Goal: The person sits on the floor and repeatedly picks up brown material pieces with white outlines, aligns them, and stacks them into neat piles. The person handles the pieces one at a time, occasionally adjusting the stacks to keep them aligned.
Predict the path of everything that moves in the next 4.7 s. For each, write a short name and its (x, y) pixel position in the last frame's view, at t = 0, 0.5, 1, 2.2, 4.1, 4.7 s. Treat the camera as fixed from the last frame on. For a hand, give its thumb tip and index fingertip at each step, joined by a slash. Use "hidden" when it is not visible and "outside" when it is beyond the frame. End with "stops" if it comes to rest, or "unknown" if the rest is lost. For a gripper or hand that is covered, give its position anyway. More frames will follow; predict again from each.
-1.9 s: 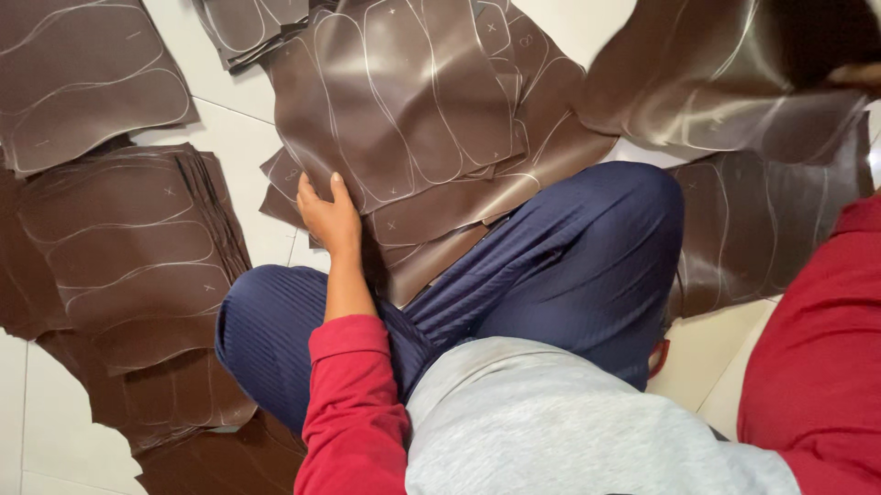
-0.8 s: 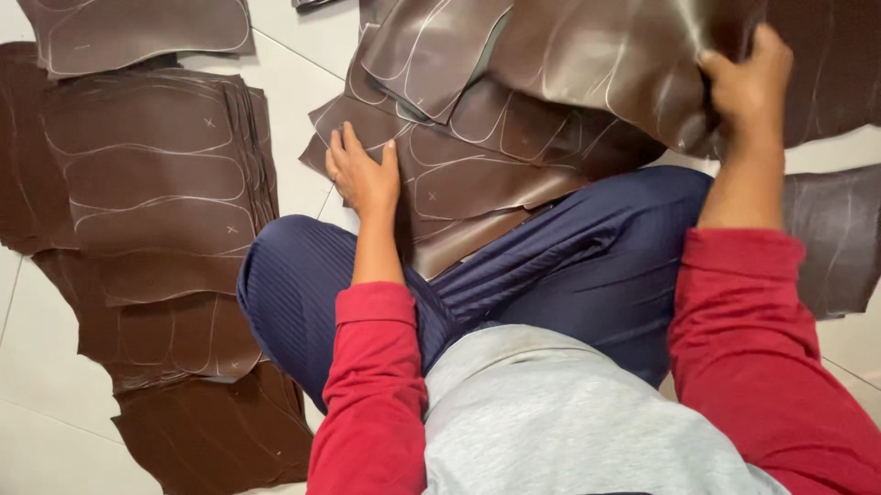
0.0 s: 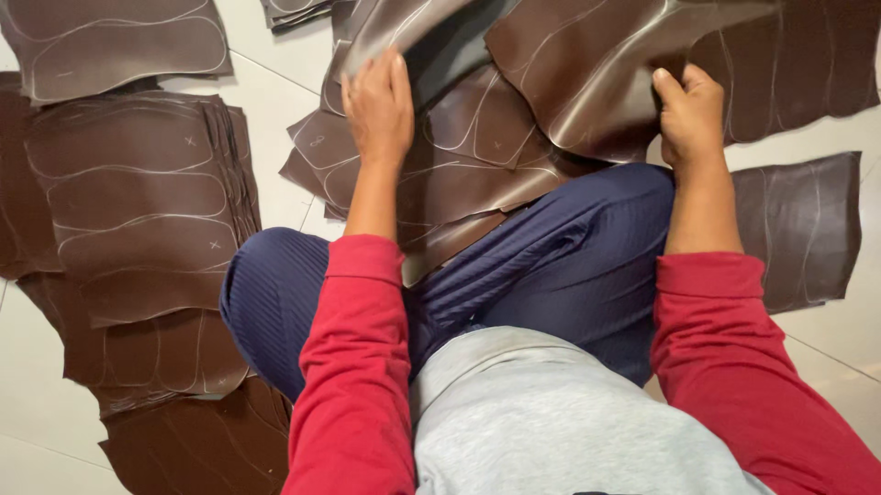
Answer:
brown outlined sheet marked X: (599, 69) (582, 130) (574, 168) (579, 152) (783, 116) outside
creased brown outlined sheet marked X: (413, 41) (425, 94) stops
left hand: (404, 60)/(398, 42) (609, 252)/(622, 215) (581, 266)/(593, 221) (515, 194)/(436, 171) (476, 114)/(458, 62) (455, 202)/(417, 154)
right hand: (658, 73)/(657, 72) (832, 29)/(844, 27) unknown

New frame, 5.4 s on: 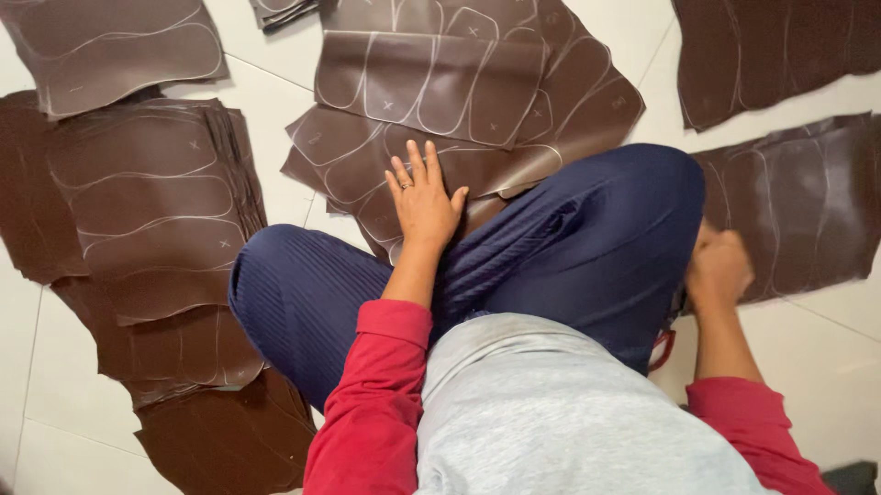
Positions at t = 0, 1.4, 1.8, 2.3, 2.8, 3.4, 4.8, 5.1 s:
creased brown outlined sheet marked X: (429, 85) (467, 53) (504, 61) (346, 80) (415, 99) (404, 98) (879, 207) (786, 210)
brown outlined sheet marked X: hidden (466, 132) (414, 107) (423, 173) (439, 210) (395, 178) hidden hidden
left hand: (465, 190)/(425, 142) (413, 175)/(363, 142) (324, 139)/(291, 145) (324, 172)/(365, 149) (376, 160)/(370, 168) (424, 172)/(381, 179) (837, 291)/(833, 218) (717, 299)/(739, 262)
right hand: (710, 228)/(716, 227) (591, 22)/(592, 15) (615, 10)/(620, 5) (492, 124)/(454, 133) (520, 78)/(501, 63) (492, 181)/(448, 139) unknown

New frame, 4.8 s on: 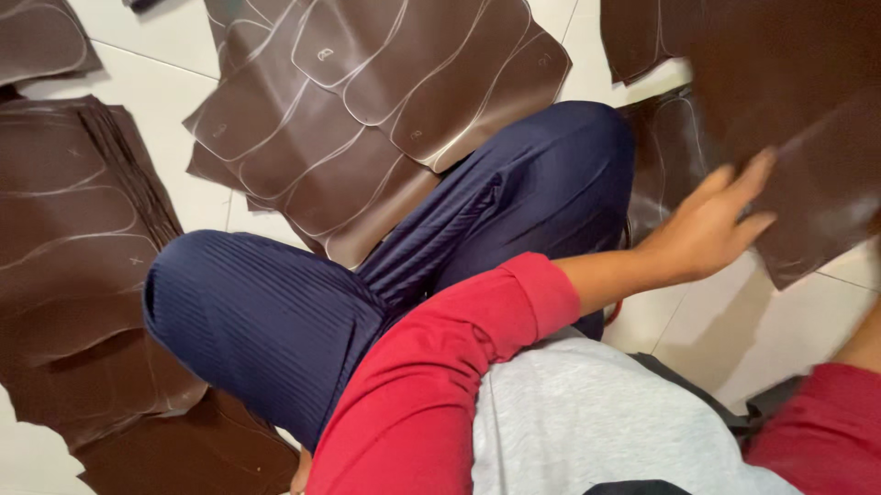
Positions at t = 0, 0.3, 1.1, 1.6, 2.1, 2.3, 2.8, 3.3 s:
creased brown outlined sheet marked X: (791, 138) (715, 151) (707, 153) stops
brown outlined sheets marked B: (413, 62) (413, 62) (426, 28) (350, 64) (315, 109) (322, 112) (342, 85) (381, 41)
left hand: (762, 224)/(754, 154) (656, 246)/(674, 207) (319, 140)/(266, 136) (307, 170)/(303, 190) (323, 166)/(292, 194) (335, 163)/(289, 195) (332, 154)/(263, 170) (331, 155)/(284, 158)

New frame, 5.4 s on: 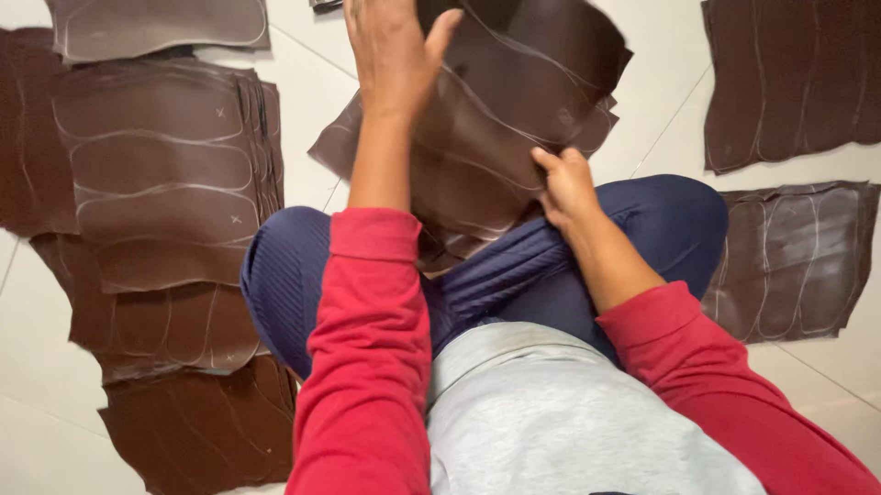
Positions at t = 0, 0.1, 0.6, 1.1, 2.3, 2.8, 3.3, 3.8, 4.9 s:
brown outlined sheets marked B: (509, 103) (497, 114) (520, 129) (515, 127) (569, 49) (475, 102) (473, 97) (472, 96) (862, 85)
left hand: (453, 11)/outside (403, 63)/(373, 27) (410, 123)/(386, 113) (430, 144)/(407, 128) (467, 141)/(482, 126) (409, 134)/(405, 134) (398, 127)/(407, 150) (430, 128)/(406, 128) (810, 25)/(777, 9)
right hand: (537, 149)/(538, 145) (542, 151)/(548, 147) (559, 193)/(565, 173) (557, 181)/(616, 149) (608, 17)/(615, 19) (512, 156)/(519, 110) (549, 106)/(589, 65) (476, 195)/(476, 228) unknown

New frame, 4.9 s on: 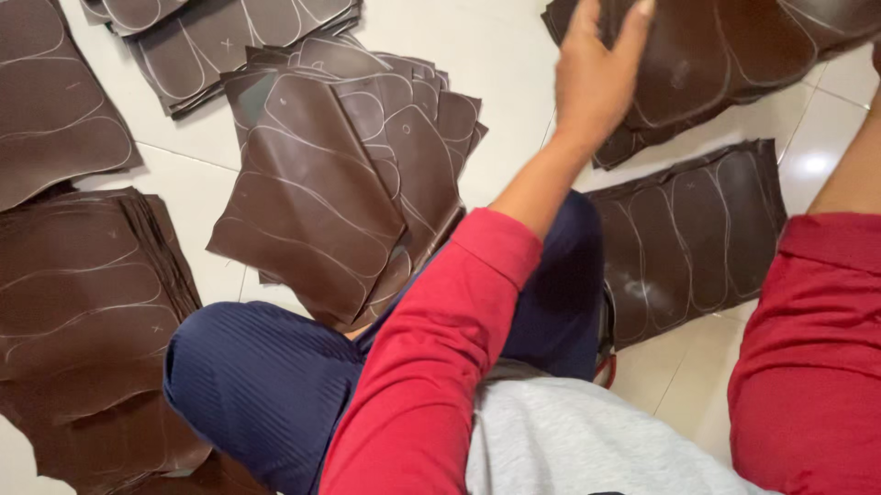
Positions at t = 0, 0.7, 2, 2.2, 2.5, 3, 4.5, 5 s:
brown outlined sheets marked B: (716, 55) (664, 65) (664, 65) (664, 65) (664, 65) hidden hidden hidden
brown sheet with white sole outlines: (306, 193) (334, 181) (367, 158) (410, 147) (519, 123) (658, 80) (587, 92) (587, 92)
grey-backed brown outlined sheet marked O: hidden hidden hidden hidden (384, 170) (384, 170) (518, 107) (510, 86)
brown outlined sheet marked O: hidden hidden hidden hidden (287, 232) (287, 232) (287, 232) (254, 221)
left hand: (638, 16)/(612, 2) (327, 245)/(274, 254) (352, 227)/(291, 243) (337, 225)/(288, 243) (359, 221)/(288, 232) (383, 229)/(355, 199) (355, 167)/(294, 152) (338, 240)/(310, 247)

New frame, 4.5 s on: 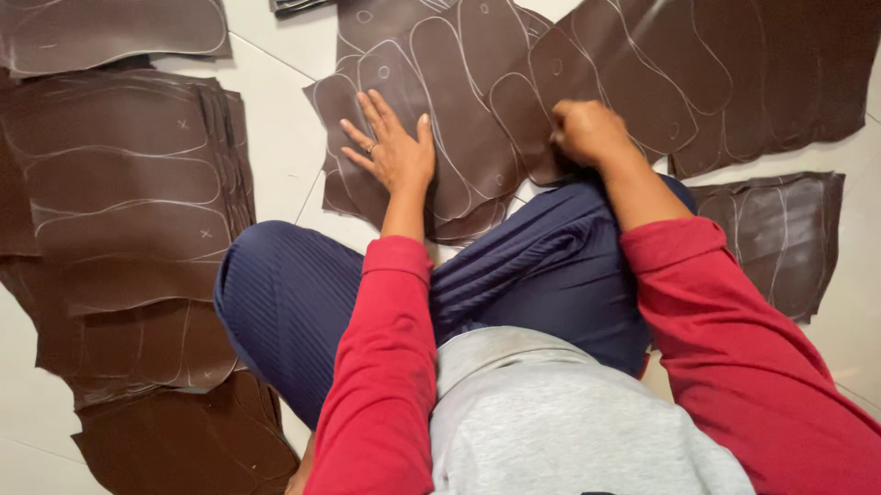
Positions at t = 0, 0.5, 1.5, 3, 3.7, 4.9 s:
grey-backed brown outlined sheet marked O: (619, 89) (614, 68) (449, 109) (393, 113) (377, 146) hidden
brown outlined sheet marked O: (447, 110) (400, 121) hidden (423, 178) hidden hidden
brown outlined sheet marked O: hidden hidden hidden (538, 120) (497, 83) (418, 92)
left hand: (426, 121)/(370, 92) (397, 189)/(358, 193) (389, 168)/(369, 170) (326, 176)/(314, 169) (379, 165)/(354, 177) (380, 167)/(337, 182)
right hand: (552, 132)/(559, 119) (550, 148)/(563, 118) (465, 202)/(456, 121) (625, 52)/(633, 35) outside (456, 162)/(504, 116)

